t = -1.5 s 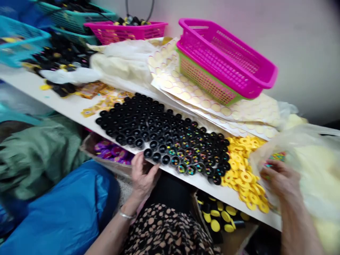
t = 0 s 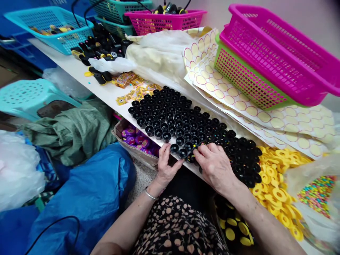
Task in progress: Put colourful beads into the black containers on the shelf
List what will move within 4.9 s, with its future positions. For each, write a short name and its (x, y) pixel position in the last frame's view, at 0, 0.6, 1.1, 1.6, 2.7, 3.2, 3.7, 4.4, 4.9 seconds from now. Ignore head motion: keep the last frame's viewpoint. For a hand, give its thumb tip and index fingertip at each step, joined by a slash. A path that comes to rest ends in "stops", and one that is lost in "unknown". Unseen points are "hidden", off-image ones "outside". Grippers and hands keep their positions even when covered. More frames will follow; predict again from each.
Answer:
small pink scoop: hidden hidden (313, 179) hidden hidden (275, 157) (267, 155) (257, 151) (197, 138)
right hand: (201, 158)/(194, 157) (294, 186)/(291, 185) (306, 180)/(309, 174) unknown

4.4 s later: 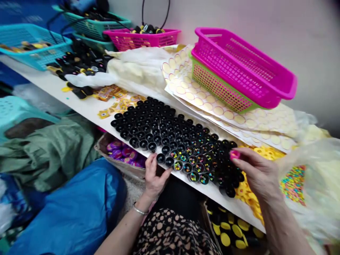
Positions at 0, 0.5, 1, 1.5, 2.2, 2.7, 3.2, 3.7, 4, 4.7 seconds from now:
small pink scoop: (235, 154) (182, 146) (294, 187) (289, 181) (195, 141) (205, 139) (243, 156) (288, 176) (221, 134) (205, 124)
right hand: (234, 159)/(236, 150) (188, 147)/(186, 150) (287, 183)/(285, 179) (284, 182)/(289, 178) (195, 142)/(190, 143) (205, 142)/(201, 142) (273, 185)/(266, 182) (285, 179)/(290, 173) (220, 137)/(219, 134) (205, 126)/(202, 126)

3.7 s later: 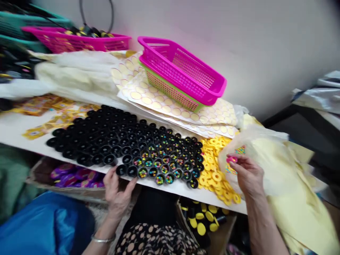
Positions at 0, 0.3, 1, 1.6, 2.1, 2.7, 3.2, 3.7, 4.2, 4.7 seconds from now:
small pink scoop: (232, 159) (178, 135) (166, 128) (239, 163) (237, 157) (165, 133) (161, 131) (232, 161) (236, 161) (169, 138)
right hand: (230, 162)/(233, 156) (178, 138)/(177, 135) (167, 130)/(165, 131) (238, 164)/(237, 166) (234, 160)/(235, 155) (163, 136)/(161, 134) (160, 131)/(159, 134) (232, 165)/(230, 165) (234, 164)/(237, 159) (168, 141)/(167, 138)

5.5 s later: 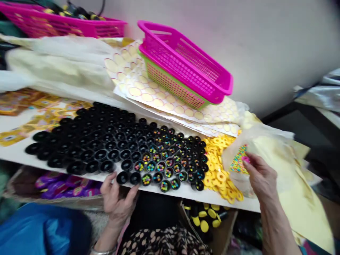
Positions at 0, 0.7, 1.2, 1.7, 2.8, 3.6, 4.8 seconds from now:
small pink scoop: (245, 159) (245, 161) (232, 153) (239, 162) (154, 133) (235, 154) (244, 160)
right hand: (244, 160)/(244, 154) (246, 165)/(247, 159) (232, 157)/(234, 150) (234, 163)/(235, 158) (154, 136)/(149, 134) (234, 155)/(232, 151) (238, 160)/(237, 161)

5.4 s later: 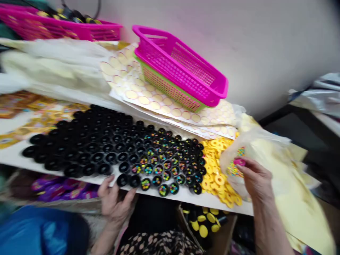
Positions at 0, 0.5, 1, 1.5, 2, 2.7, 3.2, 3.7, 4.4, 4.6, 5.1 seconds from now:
small pink scoop: (240, 162) (154, 143) (175, 140) (210, 153) (237, 164) (152, 150) (199, 156) (237, 161) (237, 167) (238, 167) (144, 147)
left hand: (134, 185)/(124, 178) (132, 190)/(121, 183) (132, 189)/(121, 182) (135, 184)/(124, 178) (135, 184)/(124, 178) (133, 190)/(121, 182) (133, 191)/(121, 183) (132, 188)/(120, 181) (136, 183)/(126, 177) (134, 187)/(125, 180) (133, 192)/(119, 184)
right hand: (237, 165)/(241, 158) (154, 144)/(149, 145) (176, 144)/(171, 142) (227, 165)/(227, 166) (237, 166)/(241, 160) (152, 152)/(145, 153) (146, 153)/(143, 156) (236, 165)/(236, 158) (235, 168)/(236, 163) (235, 170)/(238, 163) (145, 151)/(138, 149)

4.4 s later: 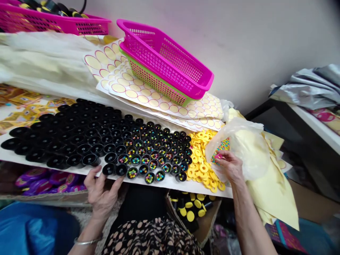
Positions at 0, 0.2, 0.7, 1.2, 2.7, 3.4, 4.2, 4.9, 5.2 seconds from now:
small pink scoop: (219, 157) (218, 155) (127, 139) (124, 134) (218, 156) (219, 160) (220, 164) (216, 156) (135, 169)
left hand: (120, 175)/(109, 169) (119, 179)/(107, 172) (117, 184)/(102, 175) (118, 185)/(101, 175) (118, 180)/(106, 173) (119, 185)/(100, 177) (120, 177)/(107, 169) (120, 178)/(109, 172) (119, 183)/(105, 175)
right hand: (216, 158)/(218, 153) (214, 158)/(218, 152) (127, 142)/(121, 141) (128, 134)/(125, 139) (212, 157)/(217, 150) (121, 153)/(119, 159) (218, 165)/(216, 166) (213, 158)/(216, 153) (138, 173)/(135, 169)

